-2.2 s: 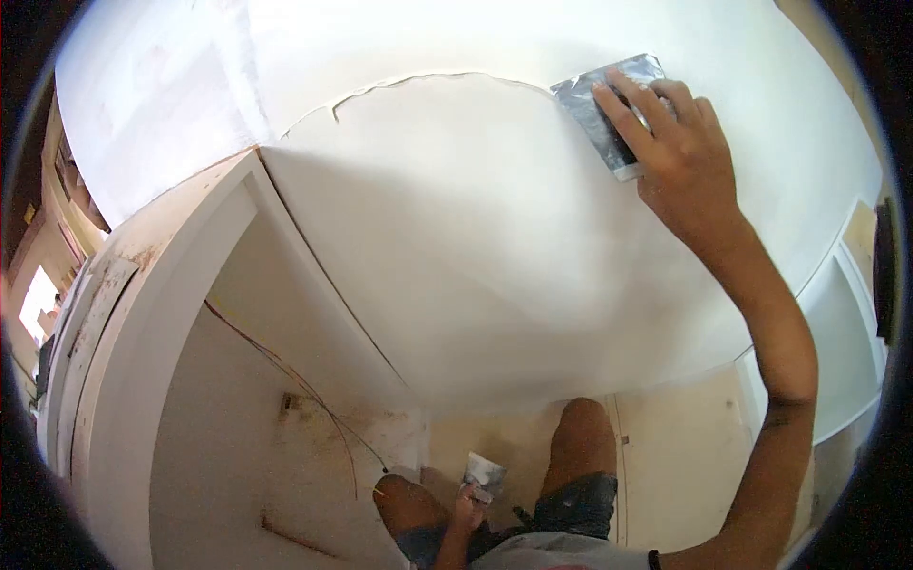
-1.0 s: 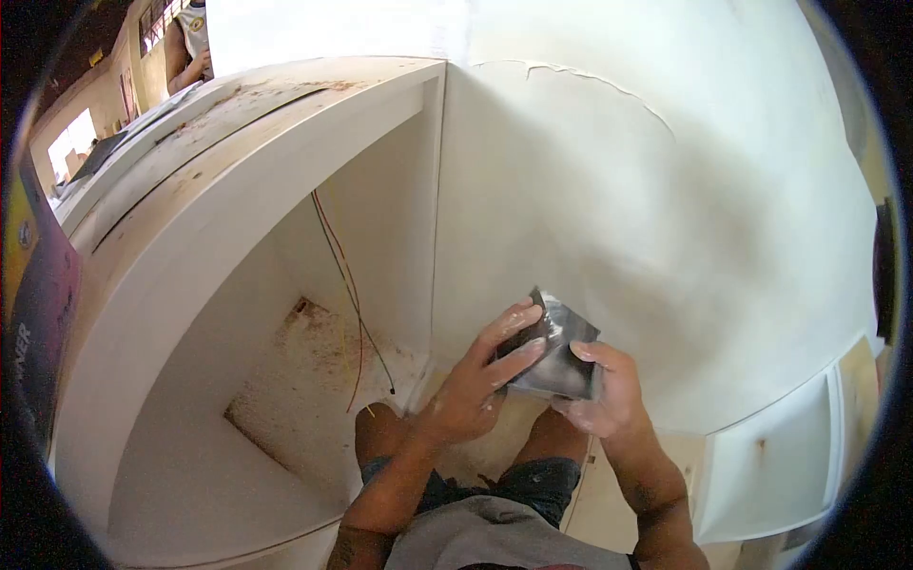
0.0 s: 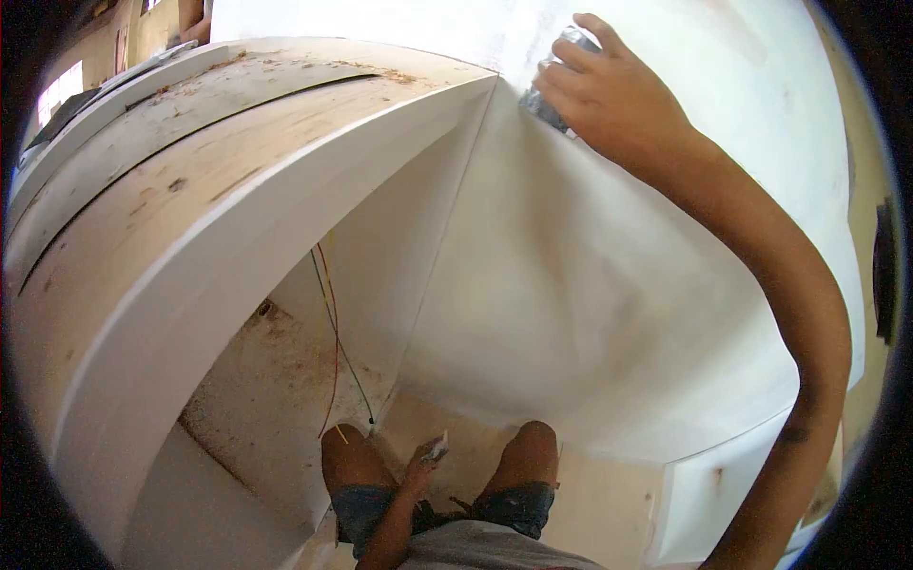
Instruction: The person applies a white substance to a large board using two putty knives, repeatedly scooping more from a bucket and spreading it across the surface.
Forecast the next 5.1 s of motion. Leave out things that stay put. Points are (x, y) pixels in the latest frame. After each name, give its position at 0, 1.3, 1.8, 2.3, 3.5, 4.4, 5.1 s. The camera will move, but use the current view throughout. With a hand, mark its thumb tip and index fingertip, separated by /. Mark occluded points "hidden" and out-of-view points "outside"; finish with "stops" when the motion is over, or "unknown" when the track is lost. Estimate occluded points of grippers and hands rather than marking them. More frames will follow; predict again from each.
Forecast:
flat metal putty knife: (553, 83) (717, 214) (688, 301) (585, 440) (699, 167) (617, 236) (780, 299)
flat metal putty knife: (437, 447) (426, 459) (487, 433) (522, 434) (432, 458) (430, 457) (514, 463)
left hand: (435, 463)/(438, 441) (417, 463)/(421, 460) (465, 416)/(479, 415) (495, 417)/(514, 420) (412, 450)/(422, 446) (408, 451)/(423, 443) (479, 448)/(499, 438)
right hand: (564, 98)/(569, 91) (728, 234)/(731, 201) (696, 328)/(701, 299) (573, 443)/(582, 418) (688, 187)/(715, 172) (616, 266)/(619, 224) (755, 308)/(778, 290)

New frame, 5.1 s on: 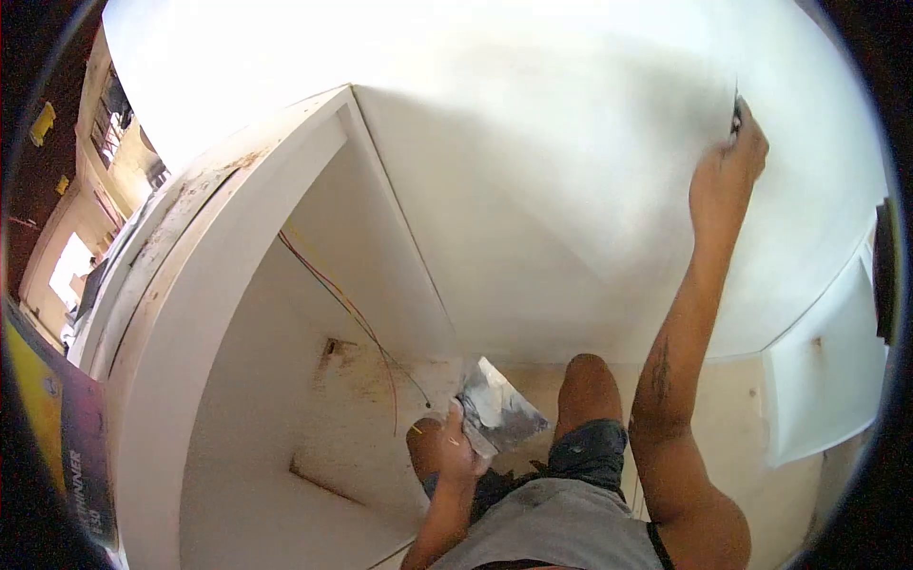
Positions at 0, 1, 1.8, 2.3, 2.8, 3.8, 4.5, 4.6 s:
flat metal putty knife: (736, 114) (598, 361) hidden hidden hidden hidden hidden hidden
flat metal putty knife: (498, 409) (563, 405) hidden hidden hidden hidden hidden hidden
left hand: (450, 402)/(480, 388) (518, 381)/(546, 371) unknown
right hand: (709, 142)/(728, 104) (588, 395)/(587, 366) unknown

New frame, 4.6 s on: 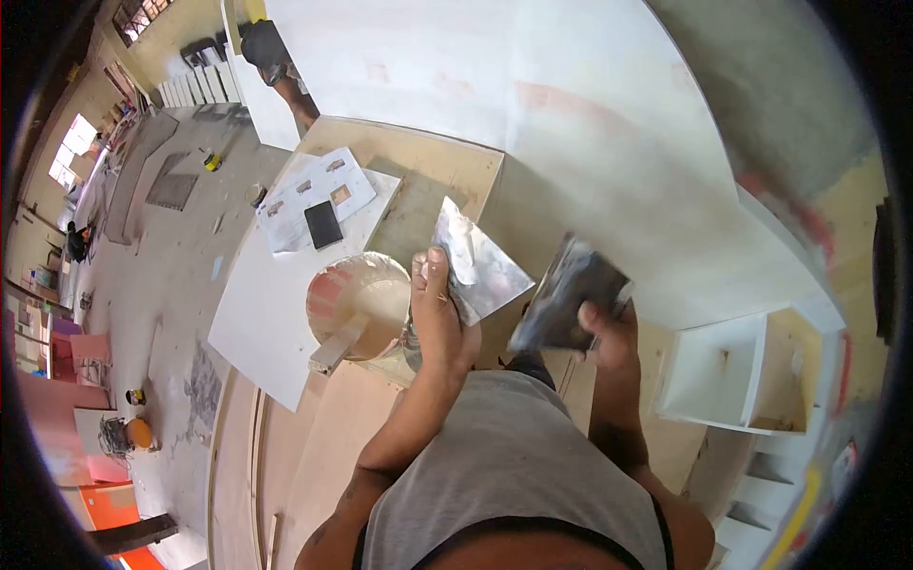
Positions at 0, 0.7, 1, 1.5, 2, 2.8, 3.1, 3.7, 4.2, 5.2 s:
flat metal putty knife: (573, 296) (570, 251) (574, 243) (599, 241) (608, 281) (619, 232) (555, 298) (557, 268) (545, 283) (354, 343)
flat metal putty knife: (476, 265) (500, 243) (503, 256) (521, 294) (522, 267) (509, 251) (486, 269) (479, 231) (472, 293) (331, 310)
left hand: (438, 250)/(452, 241) (508, 267)/(493, 215) (516, 289)/(505, 222) (526, 300)/(524, 260) (535, 292)/(531, 278) (493, 268)/(512, 257) (463, 264)/(495, 246) (467, 256)/(473, 234) (489, 307)/(486, 256) (346, 348)/(353, 328)
right hand: (568, 319)/(558, 293) (571, 256)/(572, 244) (575, 248)/(577, 228) (613, 256)/(610, 221) (612, 291)/(612, 267) (619, 254)/(623, 216) (536, 296)/(528, 260) (585, 276)/(572, 262) (551, 288)/(545, 277) (409, 341)/(347, 314)

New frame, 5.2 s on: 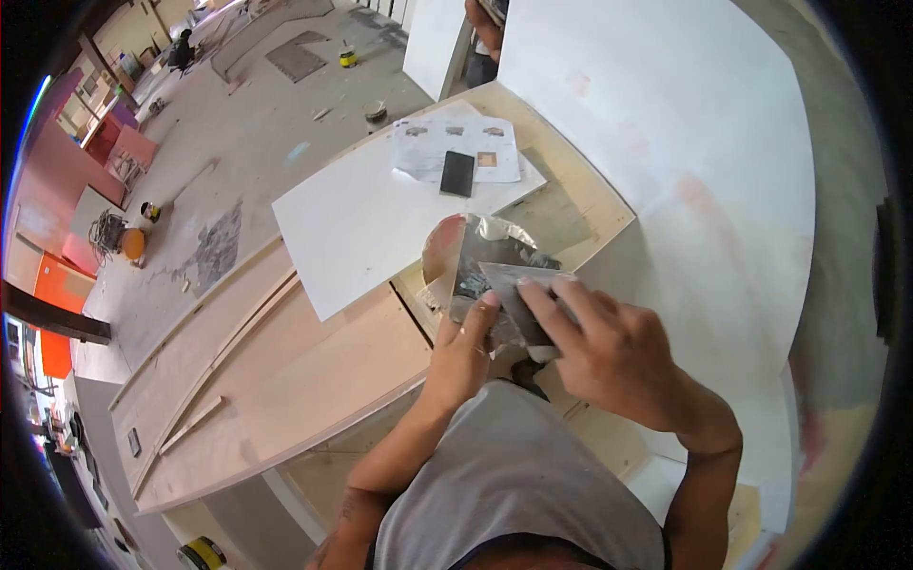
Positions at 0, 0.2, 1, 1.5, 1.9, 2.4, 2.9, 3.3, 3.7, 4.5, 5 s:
flat metal putty knife: (525, 302) (494, 286) (561, 276) (621, 297) (659, 390) (699, 407) (734, 432) (733, 416) (718, 448) (706, 436) (686, 446)
flat metal putty knife: (488, 256) (470, 292) (472, 379) (484, 384) (630, 369) (680, 444) (689, 453) (683, 447) (681, 428) (663, 448) (627, 400)
left hand: (485, 300)/(492, 285) (478, 314)/(480, 289) (450, 383)/(462, 386) (460, 372)/(475, 363) (620, 351)/(623, 345) (680, 428)/(680, 423) (689, 437)/(692, 431) (685, 431)/(686, 421) (677, 413)/(682, 414) (663, 427)/(665, 426) (634, 396)/(640, 402)
right hand: (572, 328)/(546, 273) (528, 320)/(508, 273) (565, 259)/(569, 268) (634, 279)/(616, 287) (660, 381)/(658, 392) (701, 418)/(694, 424) (723, 448)/(725, 455) (732, 434)/(729, 431) (701, 455)/(708, 448) (704, 448)/(701, 437) (677, 452)/(674, 435)

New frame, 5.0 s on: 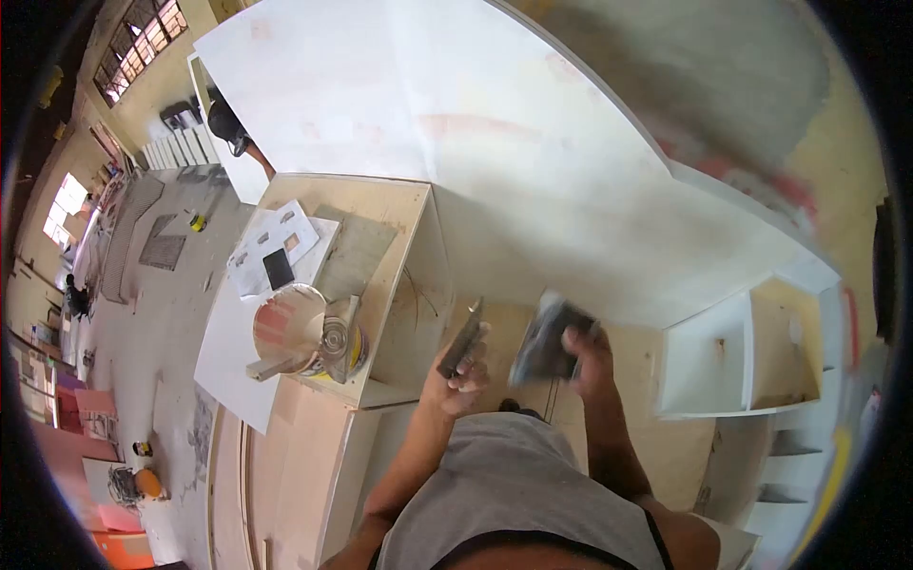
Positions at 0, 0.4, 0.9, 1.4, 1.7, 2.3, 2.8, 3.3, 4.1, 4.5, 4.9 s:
flat metal putty knife: (553, 339) (494, 349) (474, 379) (474, 381) (475, 391) (494, 364) (512, 382) (541, 399) (540, 380) (502, 393) (541, 376)
flat metal putty knife: (462, 342) (417, 316) (428, 367) (418, 365) (414, 385) (434, 404) (444, 372) (447, 349) (440, 374) (437, 347) (441, 388)
left hand: (465, 334)/(479, 334) (400, 315)/(413, 309) (431, 373)/(442, 359) (425, 376)/(439, 340) (422, 401)/(443, 370) (420, 394)/(425, 385) (431, 363)/(449, 358) (432, 347)/(446, 339) (426, 363)/(444, 348) (418, 336)/(437, 335) (436, 382)/(450, 371)
right hand: (540, 353)/(531, 339) (508, 351)/(505, 342) (479, 376)/(481, 373) (491, 383)/(487, 376) (471, 391)/(475, 378) (509, 378)/(512, 368) (487, 404)/(504, 381) (549, 396)/(539, 383) (531, 398)/(538, 388) (496, 405)/(503, 403) (550, 380)/(552, 376)

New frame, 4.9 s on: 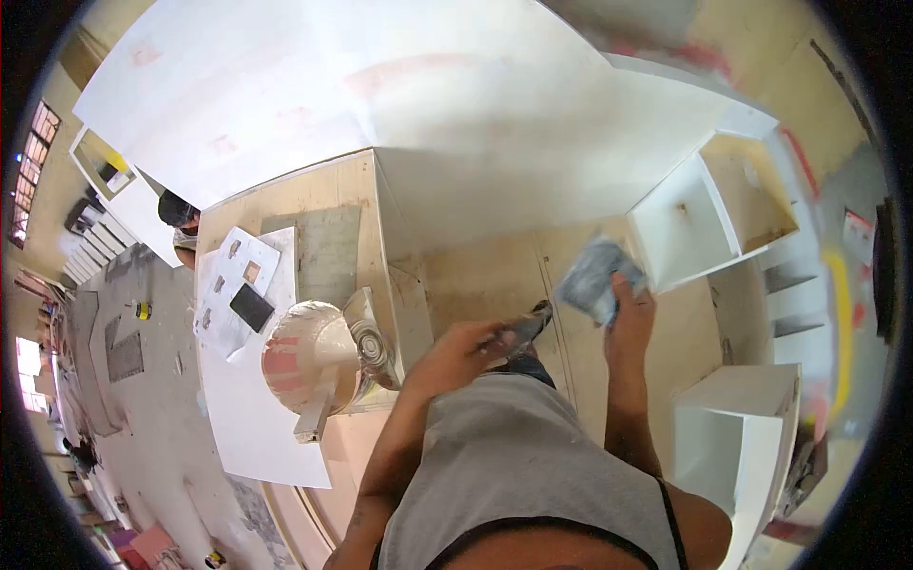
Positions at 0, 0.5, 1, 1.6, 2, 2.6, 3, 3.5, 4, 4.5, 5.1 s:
flat metal putty knife: (599, 279) (551, 310) (575, 284) (495, 246) (337, 241) (312, 258) (276, 398) (274, 395) (272, 392) (266, 373) (221, 330)
flat metal putty knife: (514, 336) (481, 331) (473, 328) (443, 366) (468, 395) (415, 426) (390, 443) (463, 421) (428, 505) (333, 476) (312, 456)
left hand: (510, 332)/(510, 316) (468, 310)/(472, 305) (455, 299)/(472, 313) (417, 321)/(431, 330) (405, 379)/(381, 411) (356, 423)/(345, 416) (337, 450)/(336, 437) (459, 461)/(452, 440) (433, 522)/(416, 517) (342, 506)/(335, 489) (310, 491)/(310, 465)
right hand: (612, 278)/(608, 275) (565, 315)/(560, 310) (577, 295)/(571, 281) (505, 233)/(495, 223) (340, 222)/(331, 236) (302, 242)/(294, 253) (279, 378)/(275, 382) (325, 379)/(327, 381) (271, 372)/(265, 382) (274, 356)/(260, 366) (236, 317)/(215, 319)

